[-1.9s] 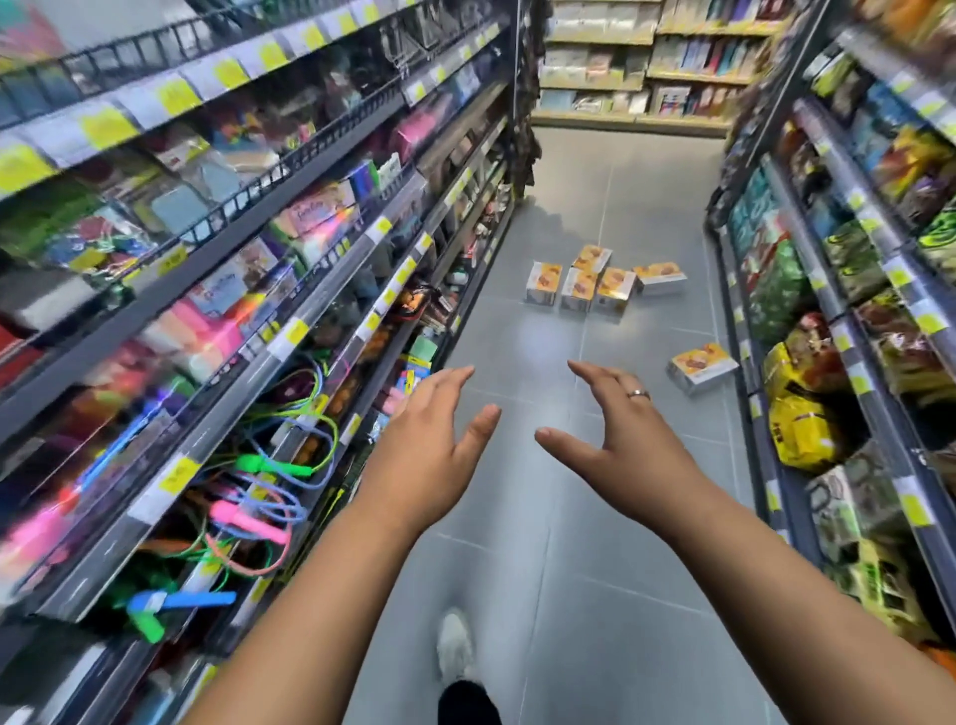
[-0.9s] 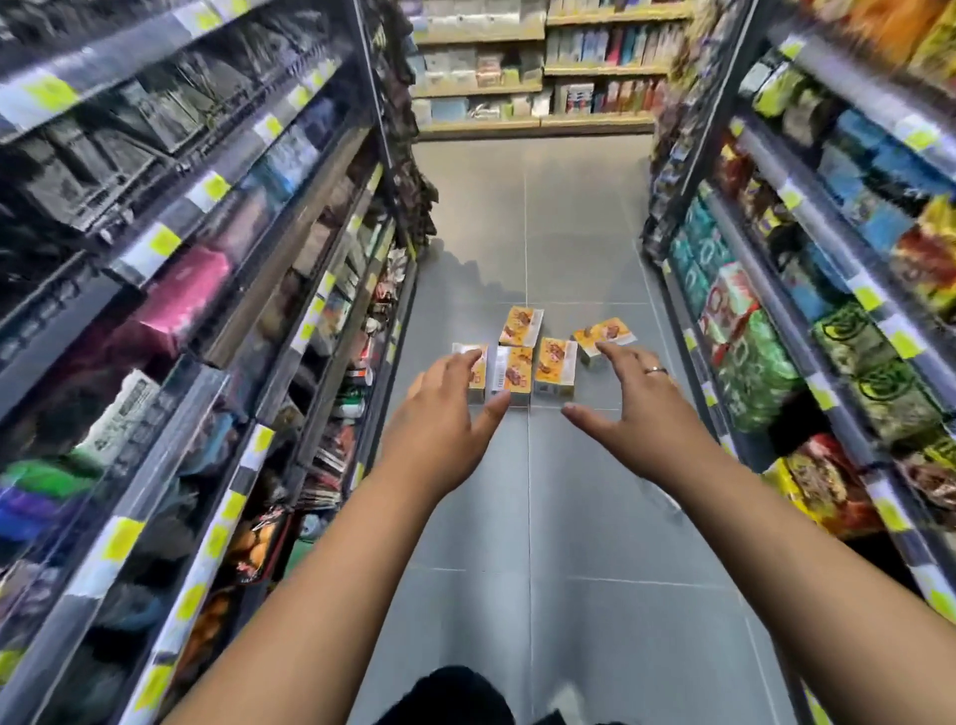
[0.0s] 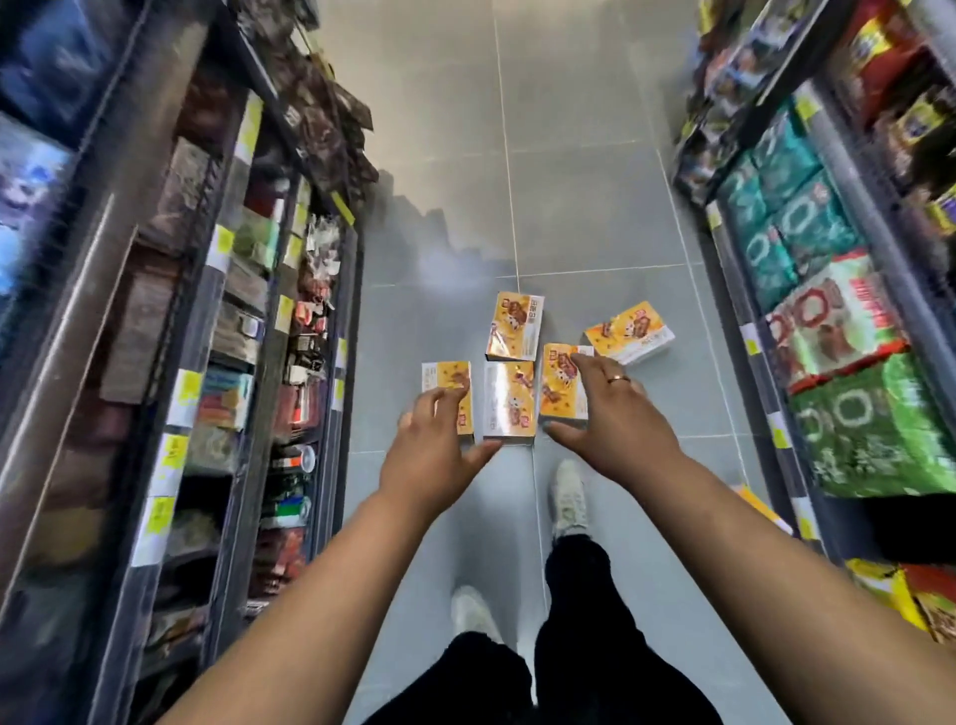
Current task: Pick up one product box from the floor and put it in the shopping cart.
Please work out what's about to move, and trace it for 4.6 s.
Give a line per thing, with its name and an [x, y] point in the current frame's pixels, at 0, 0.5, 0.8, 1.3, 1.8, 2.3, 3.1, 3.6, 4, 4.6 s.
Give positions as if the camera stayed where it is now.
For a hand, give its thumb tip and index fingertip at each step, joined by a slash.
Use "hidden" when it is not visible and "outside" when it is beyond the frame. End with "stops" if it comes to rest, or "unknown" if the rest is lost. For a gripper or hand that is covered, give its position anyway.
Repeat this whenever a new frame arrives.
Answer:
yellow and white snack box: [509, 399] [509, 399] [509, 399] [509, 399] [507, 401] [506, 392] [467, 358] [330, 401] [276, 613] outside
left hand: [493, 440]/[456, 386] [496, 377]/[469, 358] [499, 397]/[476, 382] [506, 417]/[480, 408] [503, 419]/[491, 416] [500, 412]/[487, 407] [450, 395]/[424, 379] [329, 463]/[260, 452] outside unknown
right hand: [544, 421]/[577, 351] [525, 361]/[532, 318] [523, 376]/[534, 344] [515, 391]/[515, 360] [513, 400]/[504, 360] [510, 394]/[510, 351] [474, 354]/[476, 280] [351, 367]/[320, 283] [301, 534]/[198, 450] unknown

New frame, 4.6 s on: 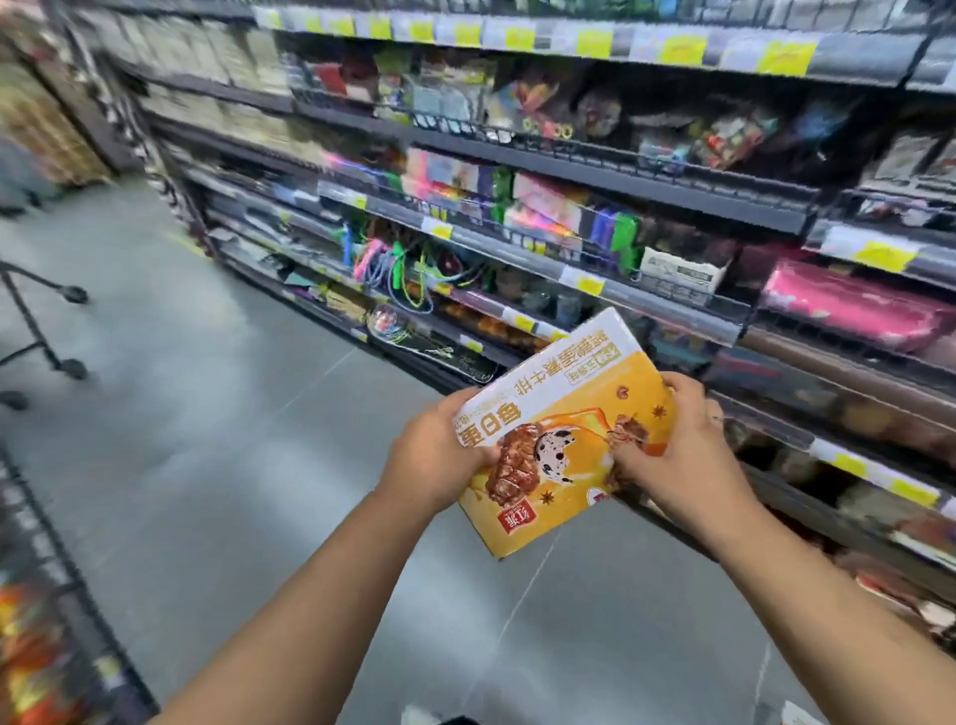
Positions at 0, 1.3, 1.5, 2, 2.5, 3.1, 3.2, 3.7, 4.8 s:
yellow and white snack box: [560, 433] [31, 261] outside outside outside outside outside outside outside
left hand: [496, 450]/[480, 389] outside outside outside outside outside outside outside outside
right hand: [611, 447]/[648, 375] [72, 258]/[82, 213] [13, 252]/[21, 208] outside outside outside outside outside outside

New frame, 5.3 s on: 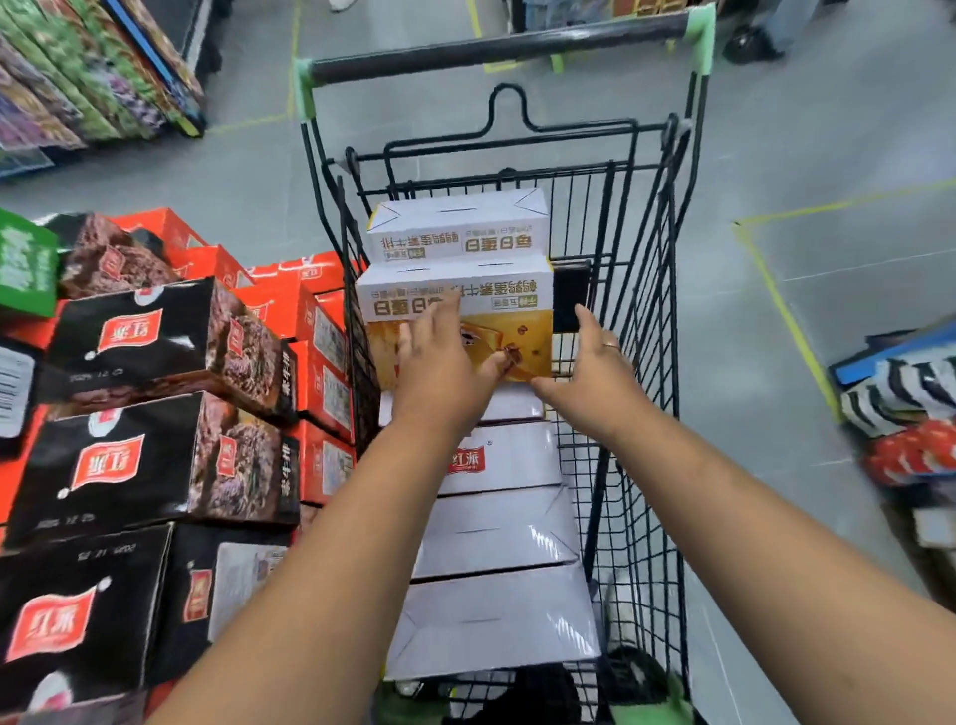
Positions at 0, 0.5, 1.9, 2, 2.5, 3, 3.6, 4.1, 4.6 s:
left hand: [504, 344]/[456, 283] [944, 521]/[894, 391] unknown
right hand: [536, 374]/[588, 297] [933, 517]/outside unknown

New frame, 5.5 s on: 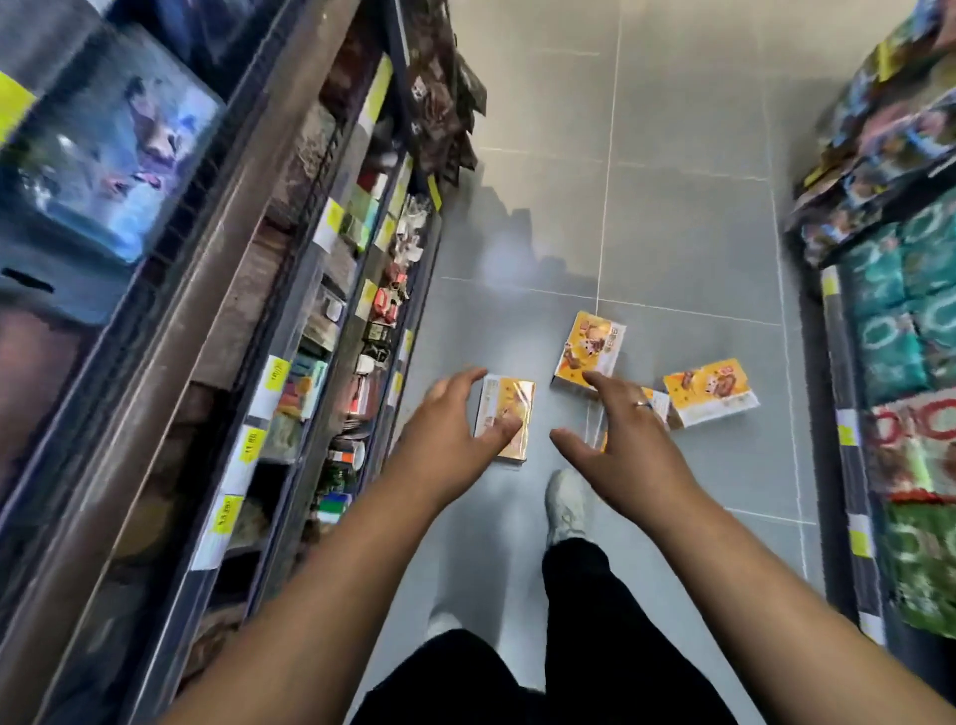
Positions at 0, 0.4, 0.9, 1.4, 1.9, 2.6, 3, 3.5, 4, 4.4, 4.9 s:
yellow and white snack box: [505, 417] [505, 417] [505, 417] [505, 420] [502, 405] [482, 420] [368, 514] hidden hidden hidden hidden
left hand: [515, 415]/[483, 363] [503, 378]/[473, 359] [512, 428]/[477, 417] [501, 436]/[480, 433] [499, 427]/[471, 423] [485, 475]/[398, 462] [381, 634]/[209, 660] unknown
right hand: [553, 429]/[584, 367] [523, 382]/[538, 350] [517, 418]/[522, 381] [511, 412]/[520, 385] [511, 396]/[525, 359] [513, 395]/[520, 302] [423, 473]/[395, 307] unknown

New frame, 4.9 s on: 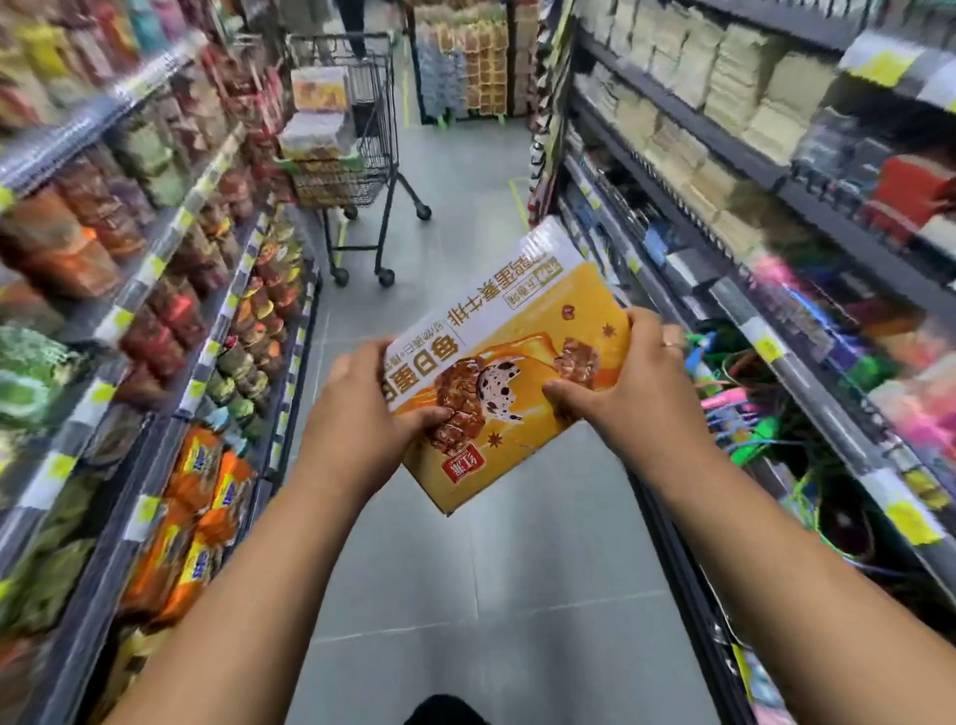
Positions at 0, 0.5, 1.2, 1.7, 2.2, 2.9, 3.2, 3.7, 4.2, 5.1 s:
yellow and white snack box: [505, 366] [332, 203] [279, 123] [258, 81] [280, 61] [300, 53] [301, 55] [300, 65] [299, 61] [299, 45]
left hand: [442, 399]/[397, 330] [315, 245]/[285, 207] [268, 150]/[244, 131] [255, 106]/[236, 93] [274, 81]/[258, 70] [293, 71]/[283, 59] [293, 75]/[287, 62] [296, 90]/[292, 78] [303, 88]/[292, 71] [348, 52]/[349, 46]
right hand: [536, 373]/[609, 300] [373, 224]/[414, 187] [306, 141]/[331, 125] [286, 105]/[309, 92] [301, 84]/[322, 76] [316, 81]/[338, 80] [313, 85]/[333, 83] [314, 92]/[335, 98] [318, 92]/[334, 92] [357, 67]/[376, 54]

